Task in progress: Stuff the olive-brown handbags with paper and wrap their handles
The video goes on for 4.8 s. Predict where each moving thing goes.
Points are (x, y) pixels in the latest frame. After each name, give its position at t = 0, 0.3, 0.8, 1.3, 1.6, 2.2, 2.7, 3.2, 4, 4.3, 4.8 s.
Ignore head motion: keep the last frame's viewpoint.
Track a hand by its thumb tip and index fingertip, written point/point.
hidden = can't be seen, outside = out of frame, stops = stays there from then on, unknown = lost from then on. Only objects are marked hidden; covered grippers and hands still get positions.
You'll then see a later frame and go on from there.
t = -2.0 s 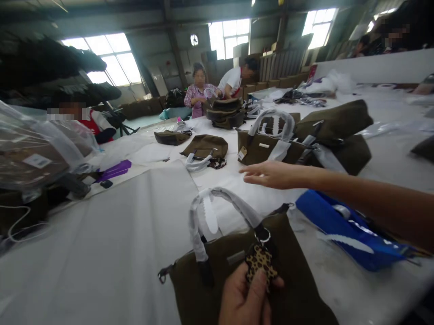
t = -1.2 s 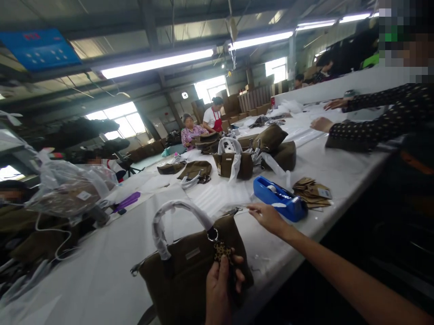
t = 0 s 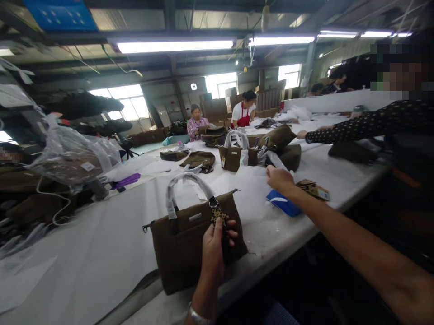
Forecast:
olive-brown handbag with leopard charm: (197, 242) (198, 246) (195, 249) (194, 249) (194, 253) (192, 270) (192, 269) (191, 274) (197, 269) (196, 275) (198, 266)
white wrapping sheet: (252, 183) (268, 153) (269, 236) (272, 283) (241, 261) (246, 269) (244, 269) (251, 276) (242, 271) (233, 264) (226, 252)
left hand: (223, 219)/(229, 221) (224, 223)/(231, 225) (228, 224)/(236, 231) (223, 226)/(232, 232) (230, 232)/(238, 239) (234, 255)/(245, 264) (231, 268)/(241, 276) (227, 254)/(233, 247) (234, 248)/(236, 249) (228, 254)/(227, 242) (215, 257)/(213, 241)
right hand: (266, 176)/(266, 176) (282, 152)/(281, 151) (279, 249)/(278, 238) (267, 256)/(260, 253) (240, 245)/(233, 245) (243, 244)/(243, 260) (233, 243)/(232, 249) (234, 244)/(225, 242) (237, 250)/(232, 243) (233, 256)/(234, 255) (223, 251)/(231, 258)

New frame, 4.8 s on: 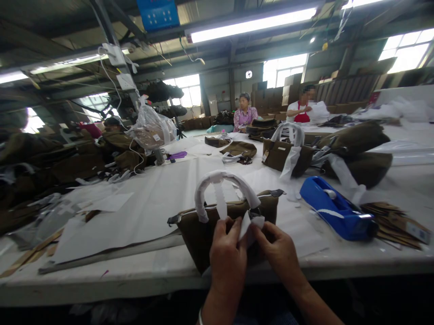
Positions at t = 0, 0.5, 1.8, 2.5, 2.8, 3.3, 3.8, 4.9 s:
white wrapping sheet: (250, 235) (250, 232) (241, 257) (247, 250) (245, 244) (245, 242) (245, 243) (246, 253)
left hand: (241, 230)/(241, 217) (242, 230)/(246, 223) (236, 230)/(236, 225) (256, 233)/(248, 230) (252, 232)/(244, 230) (251, 233)/(244, 231) (250, 233)/(244, 231) (256, 236)/(253, 231)
right hand: (250, 227)/(255, 238) (249, 227)/(253, 237) (252, 223)/(252, 234) (257, 222)/(255, 232) (347, 201)/(345, 200) (364, 199)/(361, 201) (362, 219)/(363, 228) (253, 224)/(270, 237)

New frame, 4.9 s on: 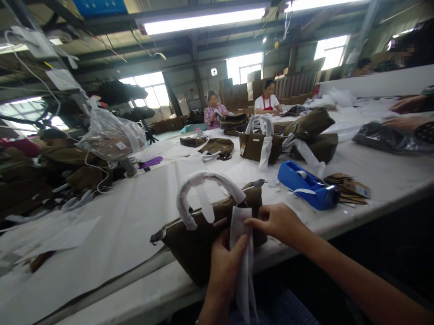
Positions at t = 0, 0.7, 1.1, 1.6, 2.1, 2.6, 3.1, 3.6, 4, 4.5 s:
olive-brown handbag with leopard charm: (209, 237) (213, 233) (216, 231) (215, 229) (212, 234) (212, 232) (213, 232) (214, 227) (214, 229) (210, 225)
white wrapping sheet: (243, 253) (247, 248) (248, 246) (250, 249) (241, 250) (240, 244) (240, 244) (243, 238) (243, 242) (242, 237)
left hand: (250, 233)/(246, 228) (250, 229)/(248, 227) (255, 228)/(250, 225) (252, 228)/(250, 228) (245, 248)/(241, 250) (244, 245)/(238, 245) (245, 244)/(240, 244) (250, 251)/(244, 239) (251, 257)/(246, 242) (249, 251)/(235, 224)
right hand: (245, 221)/(262, 230) (261, 237)/(249, 234) (252, 268)/(252, 264) (255, 262)/(254, 270) (308, 189)/(304, 187) (334, 182)/(333, 183) (324, 209)/(327, 211) (244, 248)/(248, 257) (246, 246)/(260, 251) (251, 246)/(251, 223)

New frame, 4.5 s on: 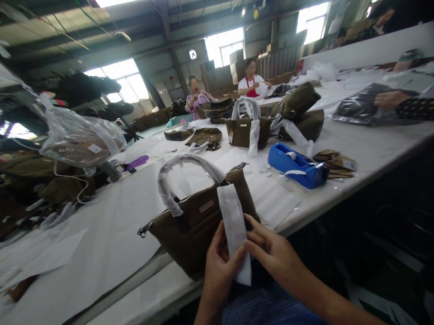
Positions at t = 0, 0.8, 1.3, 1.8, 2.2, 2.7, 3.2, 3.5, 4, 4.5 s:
olive-brown handbag with leopard charm: (201, 224) hidden hidden (199, 204) (201, 221) (202, 226) (204, 248) (203, 249) (207, 246) (211, 248)
white wrapping sheet: (235, 231) hidden hidden (218, 203) (238, 226) (237, 228) (241, 248) (241, 248) (235, 243) (238, 242)
brown paper hang tag: hidden (339, 157) (340, 156) (351, 128) (233, 213) (232, 219) (217, 210) (218, 219) (202, 239) (203, 244)
right hand: (245, 241)/(244, 214) (344, 159)/(340, 154) (335, 154)/(335, 156) (350, 108)/(342, 112) (224, 207)/(222, 212) (211, 206)/(213, 206) (199, 198)/(205, 206) (198, 206)/(199, 209) (185, 230)/(182, 225) (195, 231)/(188, 230)

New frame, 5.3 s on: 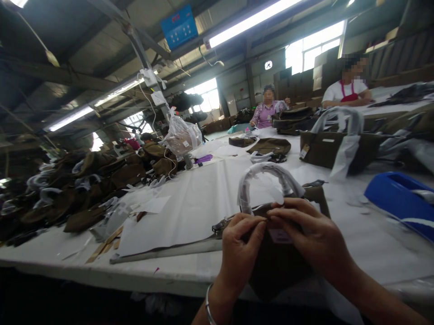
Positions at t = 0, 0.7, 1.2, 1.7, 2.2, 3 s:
white wrapping sheet: (324, 266) (332, 275) (334, 283) (331, 272) (329, 268) (330, 269)
brown paper hang tag: (279, 231) (275, 256) (274, 255) (279, 245) stops
left hand: (265, 224)/(269, 221) (269, 232)/(275, 231) (268, 235)/(273, 233) (272, 241)/(276, 236) (270, 242)/(276, 239) (269, 244)/(276, 242)
right hand: (276, 217)/(271, 213) (278, 219)/(280, 228) (282, 233)/(277, 228) (276, 235)/(275, 231) (276, 235)/(274, 232) (277, 238)/(271, 237)

